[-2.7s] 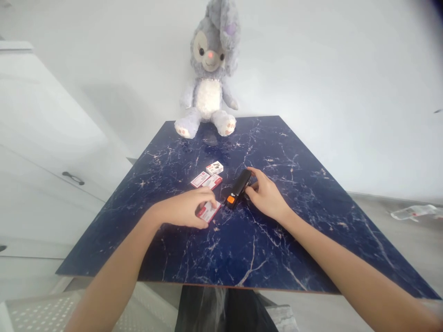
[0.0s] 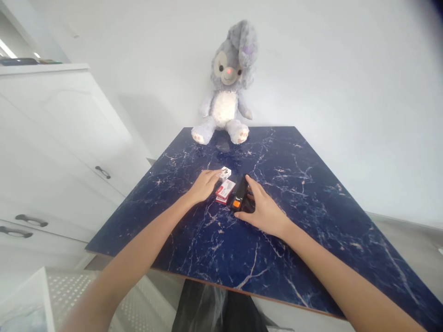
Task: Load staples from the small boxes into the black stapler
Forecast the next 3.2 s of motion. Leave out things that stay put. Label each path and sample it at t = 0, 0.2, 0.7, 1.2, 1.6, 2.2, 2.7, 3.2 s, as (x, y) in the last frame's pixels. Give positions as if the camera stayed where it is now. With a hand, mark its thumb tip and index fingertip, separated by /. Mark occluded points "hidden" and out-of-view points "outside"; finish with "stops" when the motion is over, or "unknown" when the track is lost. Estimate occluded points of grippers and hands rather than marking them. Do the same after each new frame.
black stapler with orange button: (240, 193) (241, 192) (230, 186) stops
red and white staple box: (226, 189) (228, 189) (218, 187) (216, 184) (217, 191) (216, 192) (218, 193) (219, 191)
left hand: (218, 174)/(224, 170) (222, 182)/(228, 176) (212, 198)/(220, 172) (214, 176)/(218, 173) (209, 183)/(216, 174) (207, 199)/(219, 175) (225, 209)/(218, 168) (224, 206)/(217, 166)
right hand: (238, 213)/(248, 175) (240, 212)/(247, 175) (231, 202)/(231, 172) stops

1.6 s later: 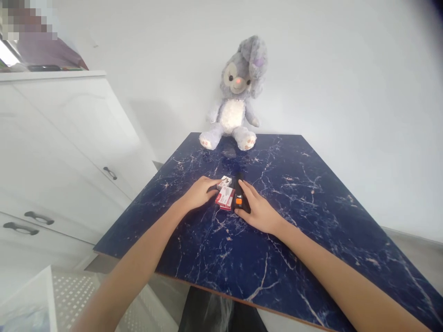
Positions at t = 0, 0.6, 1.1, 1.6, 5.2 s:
black stapler with orange button: (239, 194) (239, 193) (239, 194) (239, 193) (340, 181)
red and white staple box: (226, 196) (225, 198) (227, 198) (228, 196) (310, 184)
small white box with dark picture: (226, 182) (229, 183) (230, 184) (230, 183) (301, 173)
left hand: (217, 188)/(224, 180) (215, 204)/(228, 180) (234, 215)/(228, 174) (233, 212)/(227, 171) (311, 207)/(317, 190)
right hand: (240, 209)/(240, 180) (239, 209)/(240, 180) (240, 209)/(239, 180) (240, 209)/(240, 179) outside

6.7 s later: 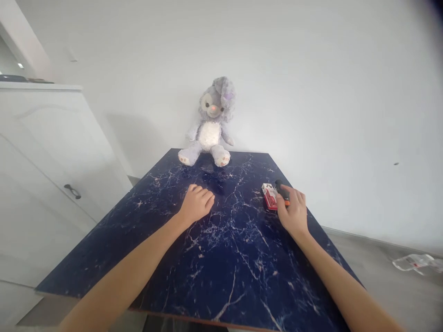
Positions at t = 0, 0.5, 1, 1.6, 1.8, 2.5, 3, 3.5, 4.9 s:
black stapler with orange button: (282, 192) (279, 191) (267, 191) stops
left hand: (213, 199)/(213, 201) (212, 202)/(214, 198) (211, 202)/(214, 194) (217, 214)/(220, 192) (218, 219)/(219, 193) (217, 214)/(219, 193) (217, 213)/(219, 197) (217, 213)/(219, 198) (217, 213)/(216, 190)
right hand: (280, 196)/(280, 189) (288, 196)/(291, 190) (265, 210)/(263, 202) (218, 219)/(216, 199) (218, 222)/(218, 196) (219, 216)/(221, 198) (222, 213)/(221, 199) stops

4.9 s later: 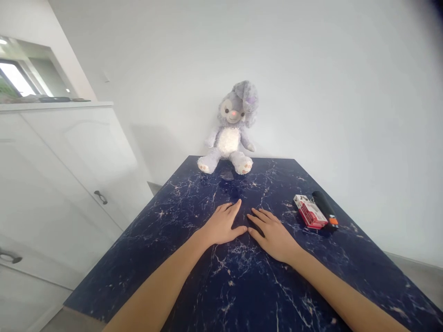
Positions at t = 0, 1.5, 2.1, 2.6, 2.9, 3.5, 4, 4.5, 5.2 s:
black stapler with orange button: (325, 211) (277, 205) (183, 204) (186, 207) (192, 206) (197, 203) (197, 205) stops
red and white staple box: (313, 214) (267, 212) (173, 206) (172, 207) (174, 205) (177, 205) (173, 205) (169, 193) (170, 184)
red and white staple box: (314, 224) (269, 222) (169, 216) hidden hidden hidden (175, 211) stops
small white box with dark picture: (300, 200) (260, 199) (183, 196) (184, 197) (185, 197) stops
left hand: (246, 227)/(242, 200) (235, 207)/(236, 197) (167, 189)/(172, 190) (180, 208)/(183, 194) (181, 208)/(183, 195) (180, 205)/(181, 193) (169, 197)/(168, 207) (169, 193)/(167, 198) (170, 188)/(169, 189)
right hand: (250, 227)/(247, 214) (274, 201)/(275, 211) (191, 197)/(200, 187) (200, 206)/(203, 205) (205, 208)/(207, 205) (220, 203)/(214, 208) (222, 204)/(216, 207) (223, 201)/(218, 204) (223, 196)/(214, 194)

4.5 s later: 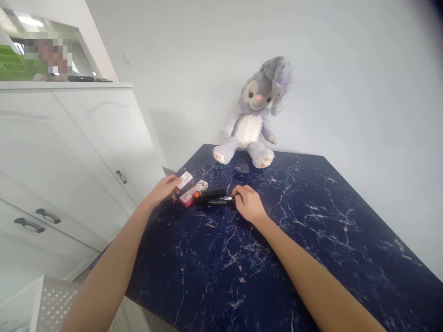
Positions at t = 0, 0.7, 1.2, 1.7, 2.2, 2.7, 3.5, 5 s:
red and white staple box: (184, 180) (185, 172) (211, 196) (205, 195) (204, 188) (205, 187) (205, 186) (188, 207)
left hand: (183, 181)/(181, 185) (185, 175)/(184, 176) (203, 196)/(211, 189) (201, 191)/(203, 188) (200, 185)/(202, 182) (199, 184)/(202, 181) (199, 184)/(200, 182) (191, 190)/(197, 188)
right hand: (239, 195)/(232, 197) (239, 190)/(230, 187) (216, 205)/(218, 188) (217, 204)/(217, 191) (225, 191)/(217, 179) (221, 190)/(213, 192) (226, 186)/(222, 186) (244, 195)/(242, 194)

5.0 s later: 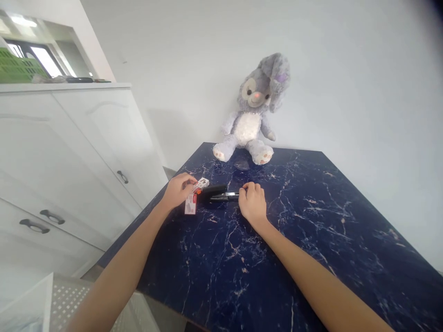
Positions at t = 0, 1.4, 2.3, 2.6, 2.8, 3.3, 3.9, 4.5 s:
red and white staple box: (190, 206) (190, 206) (193, 183) (202, 183) (202, 184) (196, 179) (189, 195) (193, 193)
left hand: (193, 189)/(199, 186) (191, 184)/(194, 184) (191, 188)/(193, 184) (195, 184)/(199, 178) (200, 188)/(203, 183) (194, 180)/(196, 177) (188, 187)/(195, 184) (195, 199)/(198, 182)
right hand: (244, 191)/(243, 190) (226, 201)/(229, 206) (224, 206)/(222, 190) (223, 206)/(220, 192) (222, 206)/(219, 192) (222, 203)/(219, 191) (204, 206)/(200, 190) (213, 204)/(213, 187)

